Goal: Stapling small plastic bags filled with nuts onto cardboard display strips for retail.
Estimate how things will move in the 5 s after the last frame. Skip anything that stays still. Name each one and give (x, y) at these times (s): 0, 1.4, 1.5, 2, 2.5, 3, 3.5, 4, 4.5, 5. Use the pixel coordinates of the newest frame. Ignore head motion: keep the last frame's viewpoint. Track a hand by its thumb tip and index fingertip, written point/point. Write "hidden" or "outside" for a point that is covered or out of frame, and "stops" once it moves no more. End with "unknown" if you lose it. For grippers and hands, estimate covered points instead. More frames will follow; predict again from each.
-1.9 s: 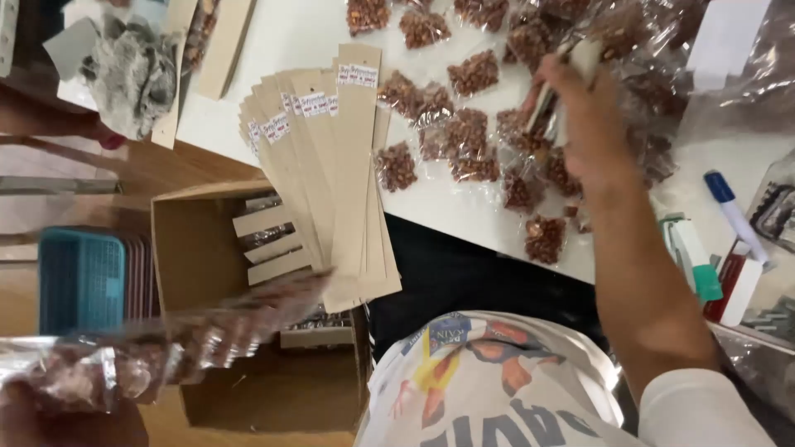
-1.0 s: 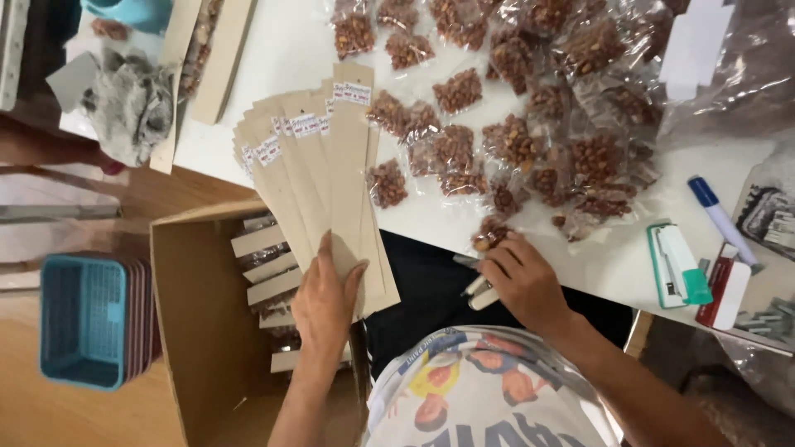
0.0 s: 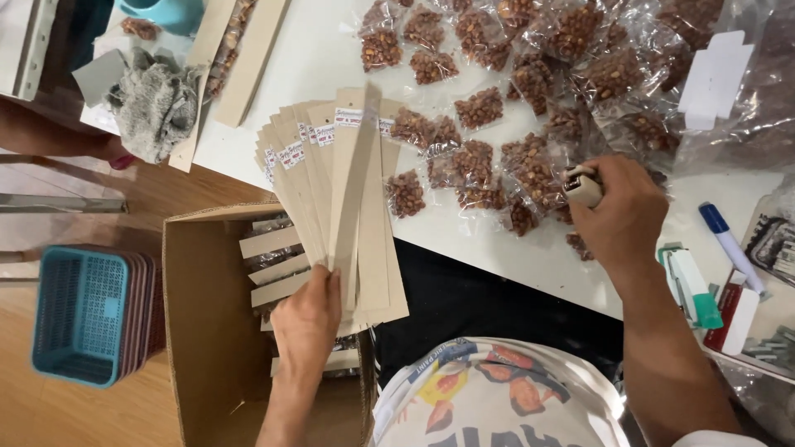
beige stapler: (583, 187) (428, 145) (433, 150) (494, 153) (445, 111) (416, 148) (441, 197) (421, 183) (432, 154) (439, 110)
labeled cardboard display strip: (353, 199) (392, 86) (414, 89) (344, 75) (377, 73) (315, 76) (349, 72) (260, 99) (367, 82) (400, 76)
left hand: (334, 273)/(328, 287) (410, 197)/(373, 155) (416, 199)/(387, 161) (385, 182)/(392, 178) (401, 167)/(411, 188) (382, 176)/(362, 169) (382, 158)/(397, 158) (333, 189)/(340, 185) (396, 167)/(411, 163) (420, 185)/(418, 218)
right hand: (579, 181)/(586, 176) (438, 93)/(436, 136) (436, 95)/(422, 146) (455, 179)/(457, 171) (418, 96)/(407, 120) (424, 133)/(425, 120) (438, 172)/(432, 173) (423, 165)/(424, 162) (412, 165)/(427, 156) (426, 84)/(436, 136)

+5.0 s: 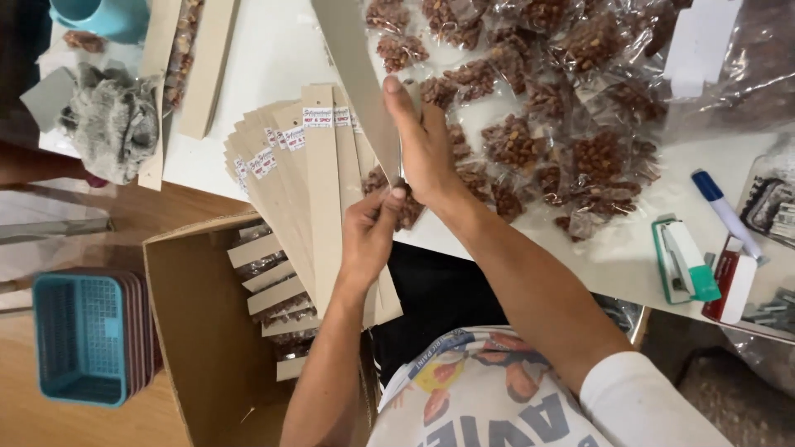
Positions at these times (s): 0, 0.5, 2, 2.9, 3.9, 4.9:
beige stapler: (409, 112) (418, 53) (415, 87) (427, 102) (464, 141) (529, 132)
labeled cardboard display strip: (360, 81) (311, 84) (358, 88) (380, 100) (399, 106) (426, 105)
left hand: (400, 191)/(401, 224) (376, 181)/(367, 176) (396, 183)/(408, 184) (395, 170)/(403, 201) (391, 147)/(417, 144) (424, 167)/(451, 175)
right hand: (390, 87)/(410, 139) (423, 64)/(425, 39) (388, 93)/(397, 119) (396, 108)/(402, 119) (436, 151)/(450, 162) (503, 147)/(528, 104)

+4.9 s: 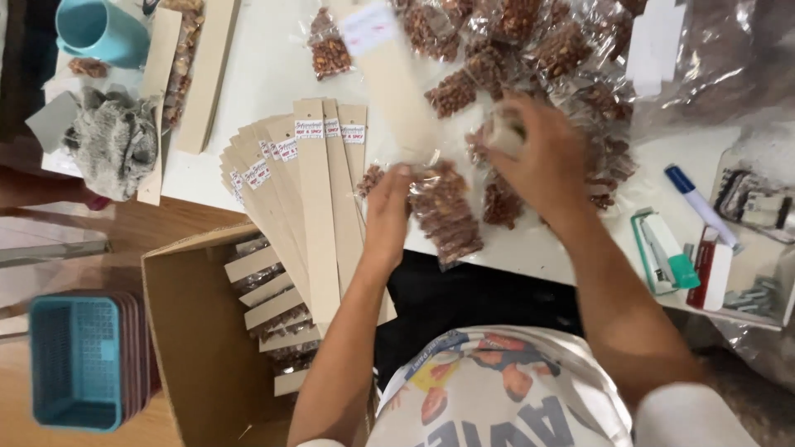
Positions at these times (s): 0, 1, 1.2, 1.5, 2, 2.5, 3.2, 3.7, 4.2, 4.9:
beige stapler: (503, 134) (463, 106) (484, 121) (558, 118) (474, 94) (504, 77) (455, 89) (446, 81) (553, 87) (453, 74)
labeled cardboard display strip: (405, 112) (440, 124) (471, 127) (420, 127) (435, 116) (465, 133) (429, 133) (441, 147) (426, 162) (430, 163)
left hand: (405, 168)/(432, 176) (434, 166)/(416, 201) (457, 176)/(463, 155) (417, 152)/(403, 142) (423, 135)/(427, 171) (450, 155)/(461, 146) (378, 128)/(410, 124) (427, 150)/(440, 133) (397, 129)/(390, 122) (395, 119)/(407, 152)
right hand: (481, 149)/(500, 108) (474, 56)/(425, 66) (507, 75)/(473, 81) (551, 123)/(558, 106) (442, 113)/(464, 106) (511, 52)/(458, 82) (434, 111)/(446, 95) (456, 12)/(433, 76) (531, 82)/(541, 79) (431, 92)/(440, 96)

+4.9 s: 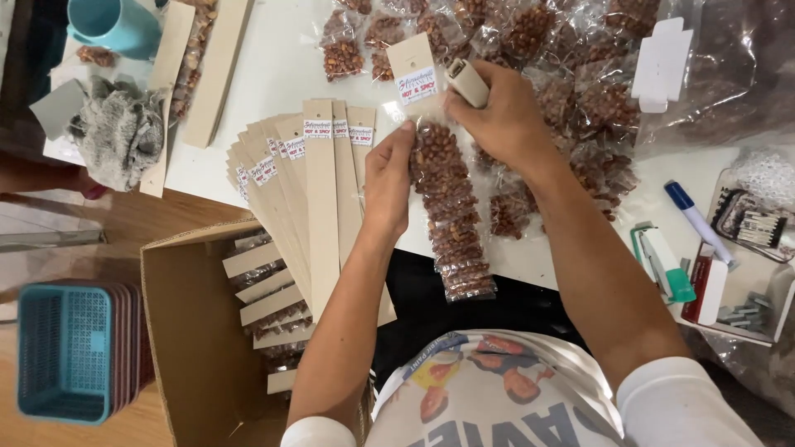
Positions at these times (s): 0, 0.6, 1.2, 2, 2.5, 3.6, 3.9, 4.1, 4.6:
beige stapler: (467, 82) (487, 98) (494, 139) (599, 104) (409, 188) (509, 158) (518, 141) (516, 110) (442, 150)
labeled cardboard display strip: (441, 168) (454, 184) (112, 397) hidden hidden hidden hidden hidden hidden
labeled cardboard display strip: (322, 211) (322, 211) (322, 211) (322, 211) (321, 212) (434, 91) (442, 91) (443, 84) (370, 99)
small bag of nuts: (380, 187) (380, 187) (380, 187) (380, 187) (380, 187) (456, 216) (459, 207) (453, 196) (409, 212)
left hand: (408, 123)/(419, 156) (437, 169)/(446, 153) (61, 423)/(66, 429) (304, 314)/(302, 301) (343, 300)/(304, 281) (445, 190)/(456, 187) (446, 179)/(454, 191) (440, 176)/(444, 188) (397, 201)/(401, 197)
right hand: (444, 98)/(453, 103) (508, 44)/(465, 71) (466, 137)/(468, 151) (567, 103)/(583, 102) (415, 202)/(407, 177) (467, 175)/(481, 146) (474, 157)/(491, 132) (509, 101)/(475, 113) (428, 169)/(411, 146)

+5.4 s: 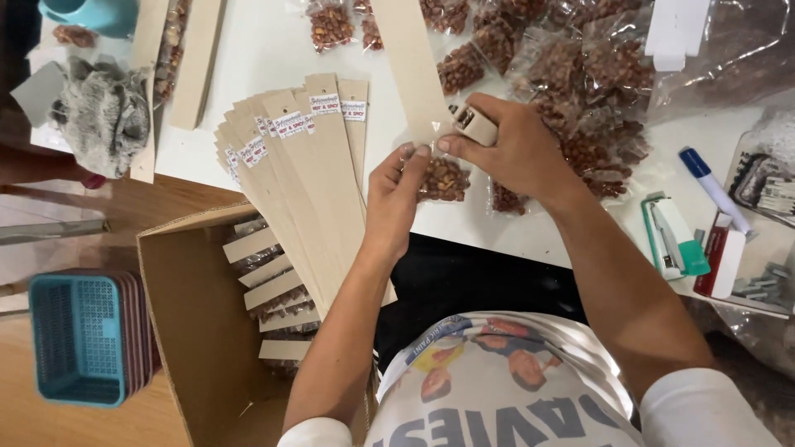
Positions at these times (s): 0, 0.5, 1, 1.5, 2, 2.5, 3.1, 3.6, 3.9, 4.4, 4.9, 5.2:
beige stapler: (473, 124) (477, 80) (562, 178) (500, 137) (503, 104) (528, 101) (543, 68) (460, 116) (458, 76) (484, 23) (444, 99) (435, 74)
labeled cardboard display strip: (410, 62) (413, 59) (411, 74) (449, 79) (464, 65) (416, 68) (381, 78) (401, 74) (397, 72) (360, 70) (391, 74) (400, 75)
left hand: (426, 147)/(437, 155) (422, 155)/(434, 163) (427, 163)/(435, 158) (450, 159)/(470, 170) (459, 172)/(467, 190) (434, 150)/(423, 146) (410, 151)/(402, 147) (394, 141)/(420, 145) (413, 144)/(414, 178) (392, 147)/(406, 146) (397, 138)/(411, 134) (406, 147)/(403, 175)
right hand: (440, 144)/(463, 133) (456, 21)/(432, 34) (568, 193)/(580, 166) (477, 150)/(490, 134) (495, 81)/(482, 125) (515, 107)/(495, 132) (517, 62)/(523, 55) (438, 138)/(456, 132) (434, 78)/(430, 86) (484, 44)/(494, 14) (419, 113)/(432, 106) (424, 27)/(421, 32)

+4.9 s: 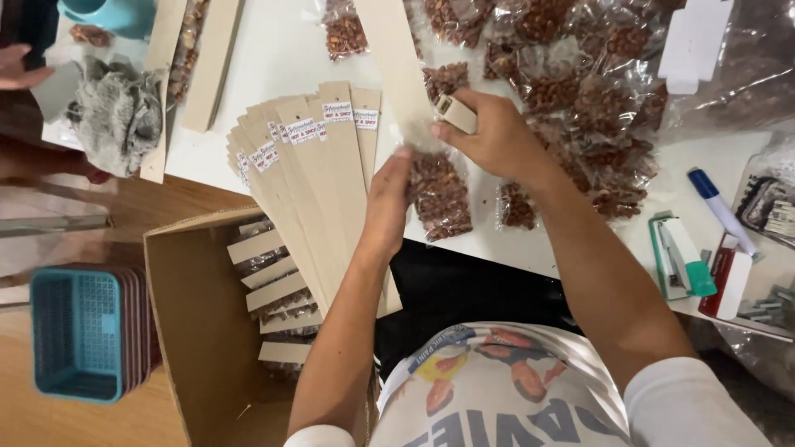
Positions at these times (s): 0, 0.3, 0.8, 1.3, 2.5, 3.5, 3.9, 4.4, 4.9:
beige stapler: (456, 114) (448, 90) (463, 69) (480, 114) (489, 95) (510, 104) (495, 59) (535, 33) (488, 94)
labeled cardboard display strip: (402, 87) (413, 89) (353, 113) (373, 116) (423, 116) (440, 101) (439, 108) (439, 103) (439, 114)
left hand: (408, 151)/(421, 146) (417, 161)/(413, 188) (386, 169)/(393, 182) (392, 156)/(383, 148) (426, 156)/(445, 164) (428, 141)/(439, 134) (433, 139)/(417, 180) (436, 141)/(437, 173) (406, 114)/(433, 113)
right hand: (431, 127)/(444, 120) (442, 47)/(435, 47) (463, 81)/(469, 76) (486, 123)/(474, 101) (463, 115)/(458, 101) (490, 145)/(495, 80) (472, 52)/(457, 78) (500, 45)/(539, 18) (468, 125)/(479, 120)

